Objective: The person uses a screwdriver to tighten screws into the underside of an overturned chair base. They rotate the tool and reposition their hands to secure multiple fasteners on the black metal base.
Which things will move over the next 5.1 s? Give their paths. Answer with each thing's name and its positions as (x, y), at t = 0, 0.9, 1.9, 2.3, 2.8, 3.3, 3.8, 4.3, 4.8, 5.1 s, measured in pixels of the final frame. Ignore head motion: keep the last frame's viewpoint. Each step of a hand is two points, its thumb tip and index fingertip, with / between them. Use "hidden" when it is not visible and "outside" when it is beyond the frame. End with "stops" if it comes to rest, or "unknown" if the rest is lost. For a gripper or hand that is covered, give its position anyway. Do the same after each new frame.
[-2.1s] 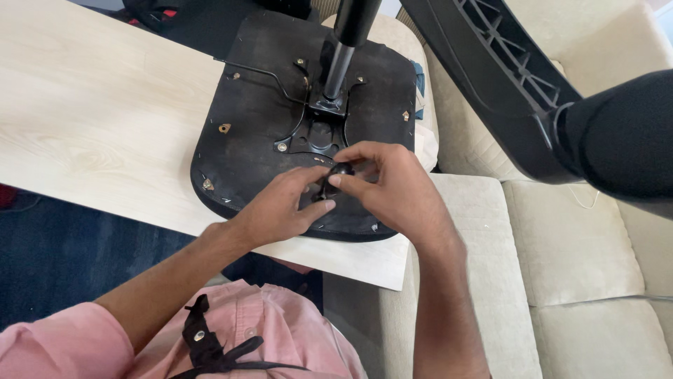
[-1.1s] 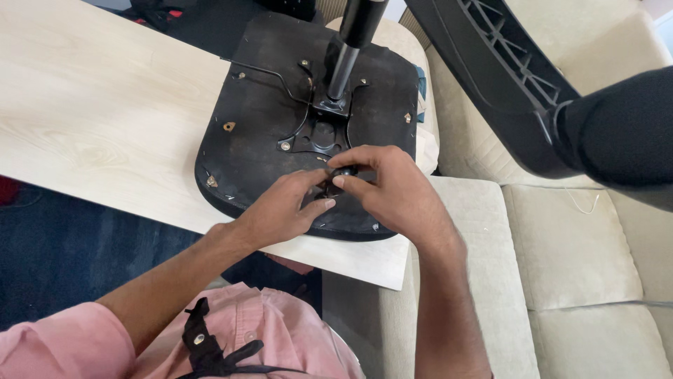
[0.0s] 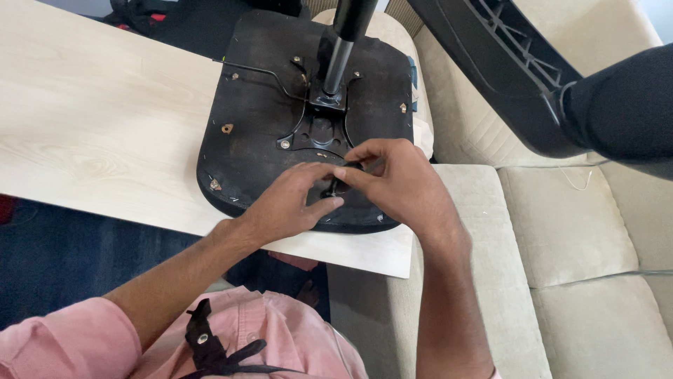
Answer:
right hand: (344, 178)/(355, 167) (333, 166)/(335, 144) (326, 170)/(325, 148) (336, 176)/(334, 157) (349, 170)/(362, 172) (330, 175)/(326, 155) (342, 170)/(355, 164) (325, 170)/(322, 149) (337, 170)/(350, 164) (323, 171)/(325, 155)

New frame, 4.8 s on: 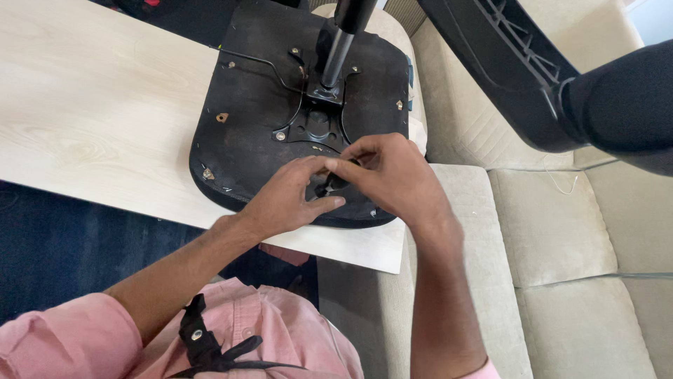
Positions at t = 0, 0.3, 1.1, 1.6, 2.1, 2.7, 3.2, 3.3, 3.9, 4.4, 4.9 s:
left hand: (345, 203)/(340, 167) (334, 201)/(333, 168) (345, 204)/(334, 168) (340, 202)/(340, 176) (343, 199)/(346, 172) (340, 203)/(338, 181) (339, 202)/(346, 175) (341, 205)/(339, 176) (341, 199)/(345, 167) (339, 202)/(338, 174) (345, 199)/(350, 168)
right hand: (336, 168)/(349, 163) (322, 168)/(324, 153) (342, 165)/(353, 168) (335, 172)/(347, 162) (329, 177)/(324, 156) (328, 172)/(340, 156) (335, 177)/(333, 160) (345, 175)/(355, 170) (334, 167)/(336, 151) (343, 169)/(353, 169) (329, 171)/(329, 152)

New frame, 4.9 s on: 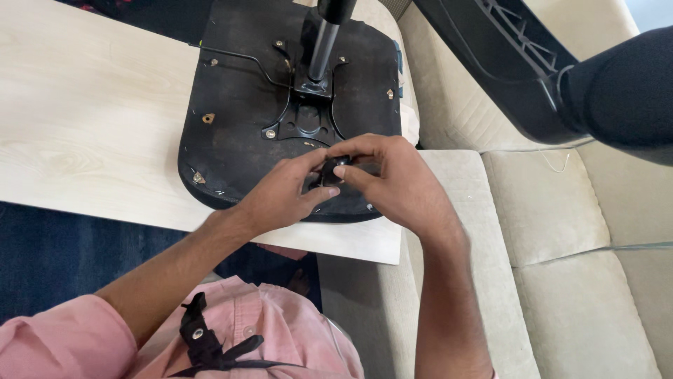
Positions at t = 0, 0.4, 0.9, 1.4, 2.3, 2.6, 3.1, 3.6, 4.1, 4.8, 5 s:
black-handled screwdriver: (333, 169) (338, 170) (343, 168) (334, 169) (394, 177) (404, 182) (334, 220) (367, 203) (351, 221) (330, 193) (323, 185)
overturned black office chair: (299, 105) (299, 105) (299, 105) (299, 105) (301, 107) (300, 109) (279, 116) (265, 117) (246, 131) (266, 106) (271, 106)
left hand: (343, 194)/(346, 162) (332, 197)/(332, 172) (332, 199)/(330, 173) (309, 206)/(306, 202) (310, 221)/(307, 195) (308, 220)/(301, 184) (314, 225)/(307, 191) (283, 201)/(248, 166) (269, 209)/(244, 181) (252, 183)/(247, 165) (294, 219)/(294, 206)
right hand: (326, 167)/(324, 147) (335, 170)/(339, 152) (337, 178)/(354, 166) (312, 175)/(324, 155) (379, 186)/(399, 179) (380, 184)/(397, 199) (311, 230)/(323, 238) (338, 186)/(349, 198) (331, 192)/(337, 198) (312, 188)/(317, 204) (310, 188)/(316, 186)

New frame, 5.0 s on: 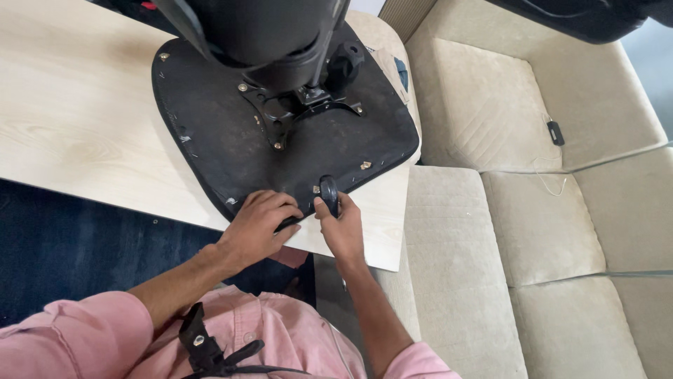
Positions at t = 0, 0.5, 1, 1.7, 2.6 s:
black-handled screwdriver: (329, 198) (312, 194) (346, 176) (271, 135) (312, 207)
overturned black office chair: (288, 118) (305, 132) stops
left hand: (298, 229)/(299, 216) (289, 225)/(287, 219) (290, 225)/(291, 220) (288, 237)/(290, 227) (269, 235)/(271, 217)
right hand: (316, 200)/(322, 198) (295, 200)/(305, 188) (311, 165)/(372, 111) (220, 141)/(262, 47) (284, 205)/(297, 183)

